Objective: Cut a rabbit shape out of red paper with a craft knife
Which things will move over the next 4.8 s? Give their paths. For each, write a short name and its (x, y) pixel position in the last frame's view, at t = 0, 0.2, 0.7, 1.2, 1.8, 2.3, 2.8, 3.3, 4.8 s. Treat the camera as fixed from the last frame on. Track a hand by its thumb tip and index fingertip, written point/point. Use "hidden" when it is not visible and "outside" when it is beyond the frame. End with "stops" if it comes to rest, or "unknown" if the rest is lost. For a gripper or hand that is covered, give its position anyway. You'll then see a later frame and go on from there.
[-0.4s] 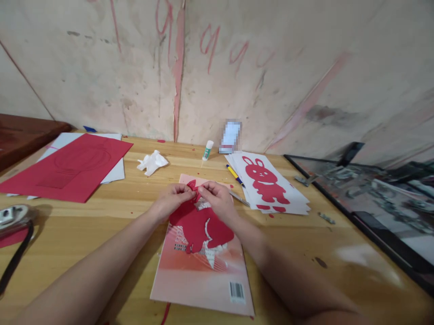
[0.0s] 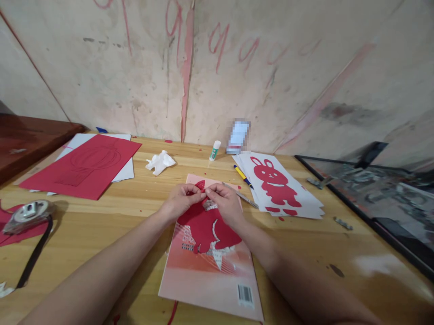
silver craft knife: (245, 200) (245, 200) (245, 200) (245, 200) (232, 188) (232, 180) (231, 170) stops
left hand: (210, 195)/(202, 200) (210, 196)/(202, 199) (208, 193)/(202, 198) (192, 194)/(197, 191) (198, 206)/(200, 210) (197, 210)/(203, 208) (201, 215)/(203, 205) stops
right hand: (205, 190)/(206, 196) (206, 190)/(207, 196) (208, 188)/(209, 194) (207, 189)/(207, 195) (233, 194)/(235, 189) (235, 185)/(230, 183) (211, 187)/(208, 191) (206, 190)/(205, 193) (209, 186)/(208, 190)

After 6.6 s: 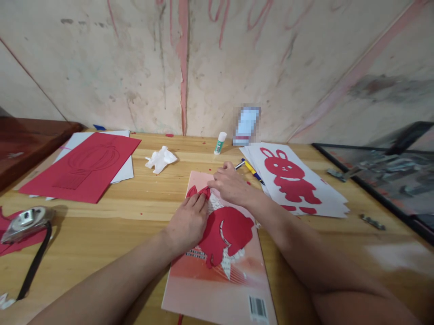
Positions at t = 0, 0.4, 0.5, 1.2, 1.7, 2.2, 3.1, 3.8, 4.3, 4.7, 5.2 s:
silver craft knife: (237, 167) (242, 174) (245, 179) (235, 210) (240, 217) (236, 221) (234, 221) (234, 222) (234, 223) stops
left hand: (205, 215)/(209, 202) (207, 212)/(209, 204) (207, 212)/(209, 203) (204, 207)/(208, 206) (194, 203)/(208, 204) (198, 203)/(209, 203) (195, 202)/(210, 200) (192, 198)/(213, 188) (195, 197)/(210, 184) (195, 199)/(210, 185) (197, 200)/(212, 187)
right hand: (216, 184)/(213, 189) (217, 188)/(216, 191) (217, 189)/(216, 191) (213, 195)/(213, 196) (215, 193)/(213, 192) (212, 192)/(213, 193) (214, 194)/(213, 194) stops

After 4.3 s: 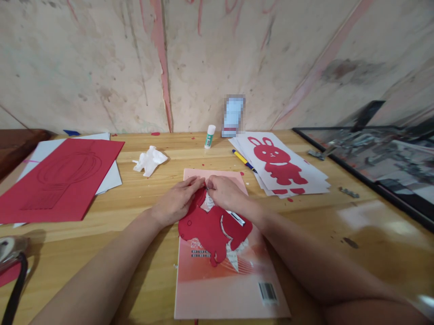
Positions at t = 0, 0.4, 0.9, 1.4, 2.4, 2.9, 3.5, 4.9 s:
left hand: (192, 196)/(206, 180) (192, 198)/(206, 181) (195, 198)/(208, 183) (193, 197)/(207, 185) (193, 203)/(205, 184) (204, 196)/(207, 190) (202, 198)/(207, 185) (202, 200)/(207, 186)
right hand: (211, 190)/(208, 190) (210, 190)/(207, 189) (210, 191)/(206, 192) (213, 191)/(209, 194) (211, 194)/(206, 194) (212, 194)/(209, 196) (213, 195)/(208, 197) (213, 198)/(210, 198)

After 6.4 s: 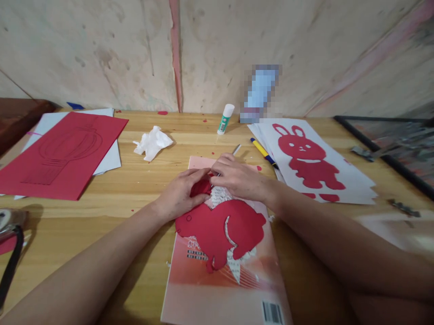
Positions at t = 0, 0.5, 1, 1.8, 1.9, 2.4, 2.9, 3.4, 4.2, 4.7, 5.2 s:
red paper rabbit cutout (side view): (218, 224) (218, 224) (218, 224) (218, 225) (218, 224) (217, 224) (213, 217) (211, 226) (209, 229) (209, 230) (211, 233)
silver craft knife: (235, 152) (234, 150) (235, 149) (239, 146) (239, 146) (249, 158) (258, 170) stops
left hand: (210, 195)/(215, 172) (209, 195)/(215, 171) (208, 195)/(214, 170) (208, 195)/(213, 171) (208, 195)/(213, 171) (203, 186)/(203, 166) (193, 187)/(198, 172) (203, 187)/(199, 187) (194, 188)/(197, 185) (203, 189)/(200, 195) (206, 192)/(204, 200)
right hand: (218, 179)/(215, 186) (218, 177)/(215, 186) (215, 177)/(216, 183) (215, 173)/(217, 177) (215, 174)/(217, 177) (231, 161)/(228, 164) (208, 170)/(213, 178) (205, 179)/(206, 182) (202, 188)/(208, 187) (205, 186)/(205, 188) (205, 186)/(208, 188)

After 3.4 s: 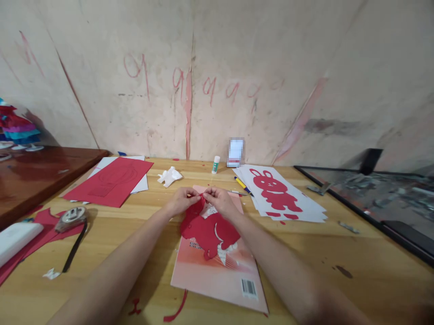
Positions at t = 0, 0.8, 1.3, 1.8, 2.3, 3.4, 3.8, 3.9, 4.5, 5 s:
silver craft knife: (237, 193) (237, 193) (237, 193) (237, 193) (237, 193) (237, 193) (237, 193) (237, 193) (222, 188) (221, 188)
small leaf-shaped red paper scrap: hidden hidden hidden hidden hidden hidden (189, 196) (189, 194) (182, 202) (182, 202)
left hand: (203, 197)/(200, 200) (197, 199)/(199, 197) (202, 200)/(201, 205) (204, 201)/(203, 206) (201, 193)/(199, 196) (204, 199)/(200, 204) (200, 195)/(199, 196) (197, 194)/(200, 191) (206, 211)/(210, 205) (208, 212)/(212, 205)
right hand: (203, 194)/(205, 198) (202, 197)/(205, 199) (203, 195)/(203, 199) (203, 194)/(206, 198) (206, 190)/(207, 196) (203, 195)/(205, 199) (204, 194)/(205, 199) (206, 194)/(208, 199) (222, 191)/(219, 188) (225, 189)/(223, 190)

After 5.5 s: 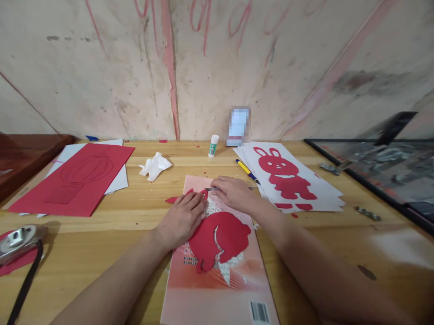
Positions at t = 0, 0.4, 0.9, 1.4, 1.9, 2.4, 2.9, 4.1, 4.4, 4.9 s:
silver craft knife: (214, 189) (241, 177) (236, 173) (236, 172) (237, 173) (237, 173) (247, 186) (250, 197) stops

